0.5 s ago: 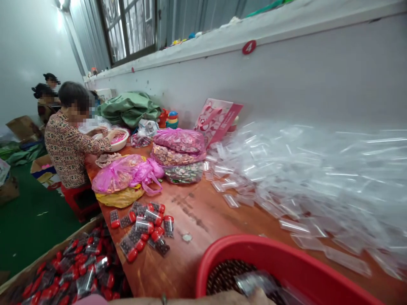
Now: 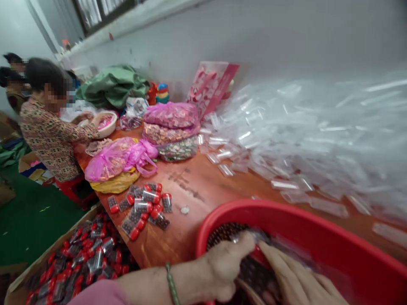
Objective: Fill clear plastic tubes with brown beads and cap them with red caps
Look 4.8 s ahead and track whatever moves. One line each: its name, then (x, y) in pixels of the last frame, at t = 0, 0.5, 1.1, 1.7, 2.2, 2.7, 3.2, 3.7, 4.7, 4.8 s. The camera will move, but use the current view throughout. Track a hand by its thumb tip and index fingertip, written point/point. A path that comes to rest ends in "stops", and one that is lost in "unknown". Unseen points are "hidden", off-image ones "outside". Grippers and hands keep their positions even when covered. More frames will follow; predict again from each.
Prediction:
clear plastic tube: (253, 273) outside (157, 194) (163, 201) stops
red cap: (258, 252) (255, 289) (162, 192) (170, 197) stops
clear plastic tube: hidden hidden hidden (254, 250) (225, 231) (225, 226) (241, 242) (242, 240) (280, 293) (277, 288)
left hand: (242, 234)/(280, 274) (250, 263)/(263, 293) (167, 192)/(161, 188) (264, 263)/(256, 239) (238, 242)/(226, 221) (236, 232)/(231, 213) (251, 254)/(246, 231) (249, 249)/(246, 226) outside/(316, 302) outside

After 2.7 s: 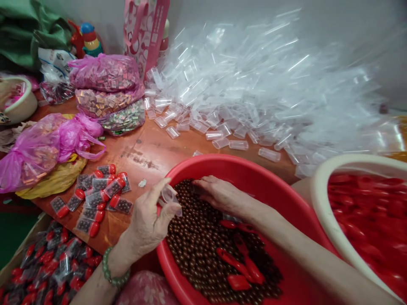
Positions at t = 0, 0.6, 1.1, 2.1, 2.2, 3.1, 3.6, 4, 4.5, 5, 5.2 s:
clear plastic tube: (169, 198) (185, 204) (185, 202) (215, 239) (213, 236) (206, 229) (223, 236) (223, 239) (207, 228) (203, 225) (201, 222)
red cap: hidden hidden hidden hidden hidden hidden hidden (240, 241) (240, 236) (232, 242) (228, 236)
left hand: (178, 202)/(174, 181) (193, 212)/(188, 193) (191, 210)/(187, 187) (230, 257)/(237, 231) (227, 253)/(234, 250) (223, 245)/(228, 235) (236, 246)/(247, 237) (236, 253)/(245, 242) (237, 257)/(228, 234) (224, 240)/(219, 229) (226, 238)/(215, 226)
right hand: (201, 193)/(192, 184) (206, 184)/(201, 188) (191, 225)/(170, 226) (220, 254)/(209, 240) (221, 248)/(211, 231) (239, 263)/(242, 260) (260, 240)/(252, 237) (241, 237)/(239, 235) (257, 251)/(236, 231) (239, 246)/(228, 227) (235, 240)/(227, 224)

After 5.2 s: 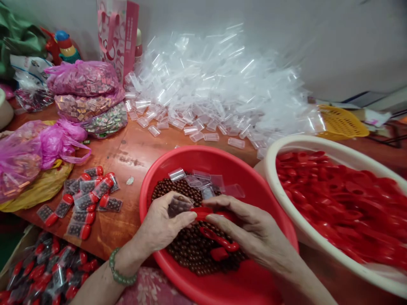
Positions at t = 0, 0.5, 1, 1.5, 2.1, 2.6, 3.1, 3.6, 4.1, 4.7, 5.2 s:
clear plastic tube: (180, 206) (179, 206) (181, 209) (180, 210) (182, 208) (182, 209) (182, 205) (183, 209) (184, 214) (177, 210) (176, 211)
red cap: (202, 213) (199, 204) (212, 190) (186, 190) (189, 193) (188, 195) (208, 194) (210, 201) (189, 205) (180, 199) (179, 201)
left hand: (199, 214)/(192, 208) (195, 211)/(192, 205) (204, 216)/(194, 212) (195, 215)/(189, 218) (200, 215)/(191, 221) (201, 216)/(194, 216) (197, 215)/(196, 207) (197, 217)/(204, 212) (202, 222)/(207, 215) (196, 215)/(195, 211) (193, 214)/(190, 219)
right hand: (207, 216)/(201, 204) (194, 202)/(187, 198) (204, 190)/(203, 185) (190, 187)/(180, 185) (187, 193)/(187, 187) (187, 197)/(188, 191) (208, 197)/(208, 190) (211, 206)/(218, 198) (192, 213)/(193, 207) (173, 230)/(180, 195) (176, 219)/(177, 195)

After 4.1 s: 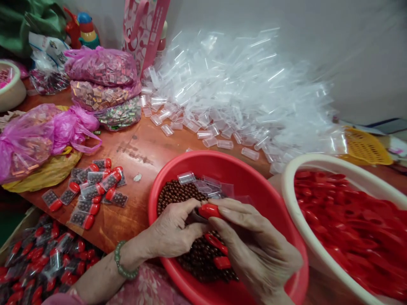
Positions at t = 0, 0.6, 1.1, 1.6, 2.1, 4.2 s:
clear plastic tube: (198, 218) (192, 213) (192, 215) (188, 233) hidden hidden
red cap: (209, 211) (198, 203) (196, 204) (192, 216) hidden hidden
left hand: (219, 229)/(224, 223) (214, 221)/(211, 217) (215, 220)/(204, 224) (187, 194)/(198, 222) unknown
right hand: (209, 219)/(217, 214) (185, 233)/(199, 199) (187, 222)/(196, 198) (189, 229)/(188, 207) (187, 227)/(178, 204) unknown

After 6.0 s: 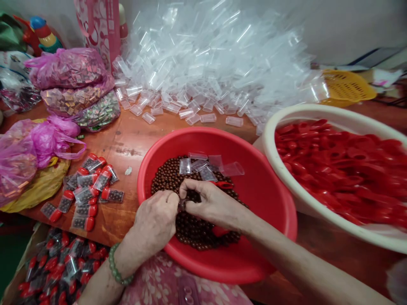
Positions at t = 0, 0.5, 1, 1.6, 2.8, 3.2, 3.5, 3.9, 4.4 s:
clear plastic tube: (181, 205) (179, 199) (178, 203) (176, 202) (173, 197) (176, 200) (177, 197) (177, 202) (176, 205)
red cap: hidden (209, 212) (207, 207) (205, 199) (197, 195) (190, 197) (195, 191) (180, 193) (182, 194)
left hand: (170, 207)/(177, 210) (179, 205)/(183, 198) (186, 213)/(188, 205) (199, 207)/(189, 196) (194, 201)/(189, 192) (190, 204)/(191, 196) (195, 204)/(194, 195) (203, 210)/(204, 207) (199, 214)/(199, 216)
right hand: (187, 207)/(185, 201) (201, 196)/(188, 190) (208, 211)/(208, 213) (209, 190)/(197, 175) (201, 202)/(198, 192) (193, 203)/(185, 197) (199, 196)/(190, 185) (186, 198)/(176, 193) (185, 202)/(176, 198)

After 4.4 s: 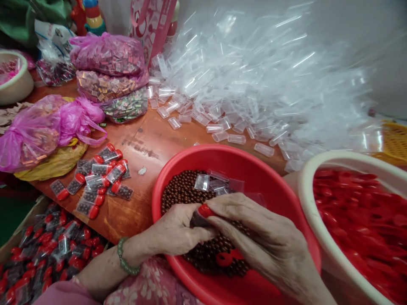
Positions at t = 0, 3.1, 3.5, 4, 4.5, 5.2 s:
clear plastic tube: hidden hidden hidden hidden (214, 225) (240, 238)
left hand: (222, 236)/(222, 238) (211, 190)/(210, 190) (201, 185)/(202, 187) (196, 209)/(191, 216) (210, 240)/(220, 231) (251, 258)/(256, 237)

